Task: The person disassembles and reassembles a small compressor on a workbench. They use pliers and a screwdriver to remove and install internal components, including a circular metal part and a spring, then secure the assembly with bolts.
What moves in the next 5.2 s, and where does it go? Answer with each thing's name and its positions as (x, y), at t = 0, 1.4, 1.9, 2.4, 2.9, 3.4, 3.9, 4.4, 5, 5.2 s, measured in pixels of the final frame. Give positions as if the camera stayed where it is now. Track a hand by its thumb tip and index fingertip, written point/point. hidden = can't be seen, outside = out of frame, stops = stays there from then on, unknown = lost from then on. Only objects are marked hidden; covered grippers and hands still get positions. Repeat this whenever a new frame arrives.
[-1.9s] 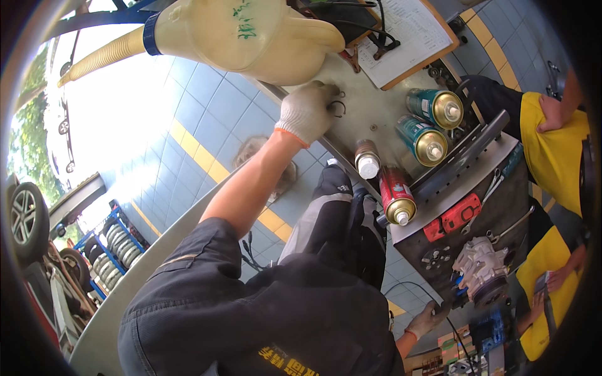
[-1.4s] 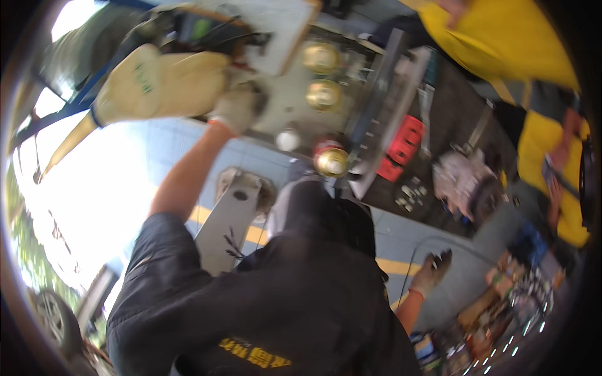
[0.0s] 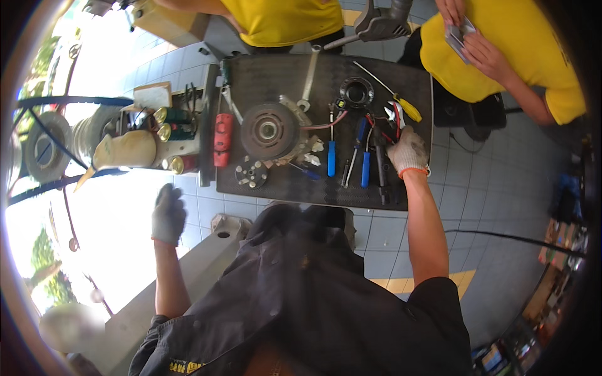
red-handled snap ring pliers: (396, 118) (247, 285) (247, 283) (267, 280) (256, 287) (269, 273) (279, 242) (242, 126) (258, 121) (238, 120)
small metal snap ring: hidden (305, 213) (305, 214) (310, 219) (307, 217) (305, 215) (302, 213) (237, 135) (264, 128) (256, 128)
metal compressor with pulley: (274, 133) (274, 133) (274, 133) (274, 133) (274, 133) (274, 133) (274, 133) (281, 133) (300, 128) (299, 128)
left hand: (164, 190)/(172, 185) (279, 215)/(310, 200) (284, 216)/(314, 205) (287, 220)/(317, 209) (297, 218)/(323, 211) (310, 217)/(326, 218) (317, 204)/(334, 199) (262, 159)/(229, 137) (278, 142)/(258, 115) (279, 141)/(257, 114)
right hand: (394, 145)/(403, 138) outside/(293, 262) outside/(282, 263) (334, 369)/(321, 228) (332, 365)/(286, 264) (320, 346)/(326, 215) (338, 317)/(335, 191) (240, 143)/(267, 64) (270, 157)/(294, 82) (249, 172)/(266, 71)

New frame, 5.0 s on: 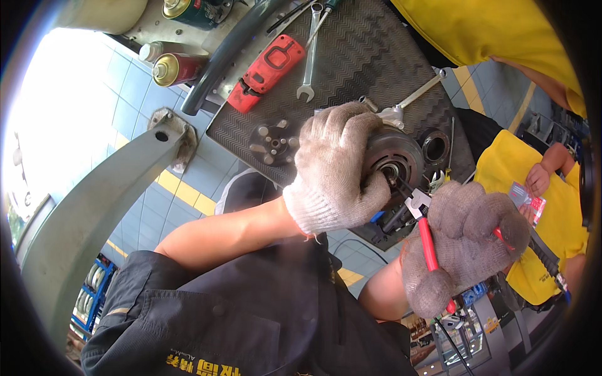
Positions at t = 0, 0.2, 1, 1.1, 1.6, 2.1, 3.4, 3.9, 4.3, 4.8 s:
red-handled snap ring pliers: (432, 217) (430, 215) (423, 217) (422, 216) (424, 219) (422, 222) (431, 217) (419, 226) (416, 229) (424, 222)
left hand: (367, 171)/(376, 120) (372, 173)/(376, 119) (373, 173)/(378, 123) (373, 174)/(380, 123) (373, 174)/(390, 124) (369, 181)/(390, 123) (363, 170)/(381, 114) (390, 153)/(379, 110) (392, 153)/(380, 108) (363, 186)/(371, 112)
right hand: (419, 284)/(488, 229) (393, 293)/(502, 218) (450, 273)/(496, 210) (455, 274)/(495, 213) (471, 276)/(486, 223) (481, 277)/(474, 241) (497, 259)/(483, 254) (468, 280)/(477, 258) (472, 292)/(486, 246) (518, 236)/(481, 232)

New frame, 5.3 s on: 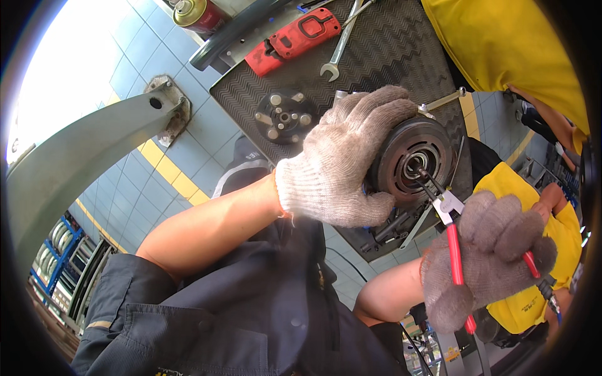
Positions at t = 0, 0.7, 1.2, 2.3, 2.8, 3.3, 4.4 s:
red-handled snap ring pliers: (458, 220) (455, 221) (455, 244) (442, 201) (437, 203) stops
dark blue-handled screwdriver: (375, 212) (375, 212) (375, 212) (375, 212) (429, 225) hidden (470, 271)
metal compressor with pulley: (408, 157) (408, 157) (407, 157) (395, 149) stops
left hand: (383, 191)/(408, 106) (379, 188)/(408, 101) (378, 190)/(404, 99) (246, 159)/(247, 101) (263, 170)/(279, 137) (410, 261)/(451, 243) (452, 280)/(484, 242)
right hand: (535, 257)/(510, 249) (524, 255)/(510, 236) (513, 275)/(507, 258) (425, 184)/(441, 196) (397, 181)/(420, 180) (464, 298)/(484, 303) (493, 316)/(511, 292)

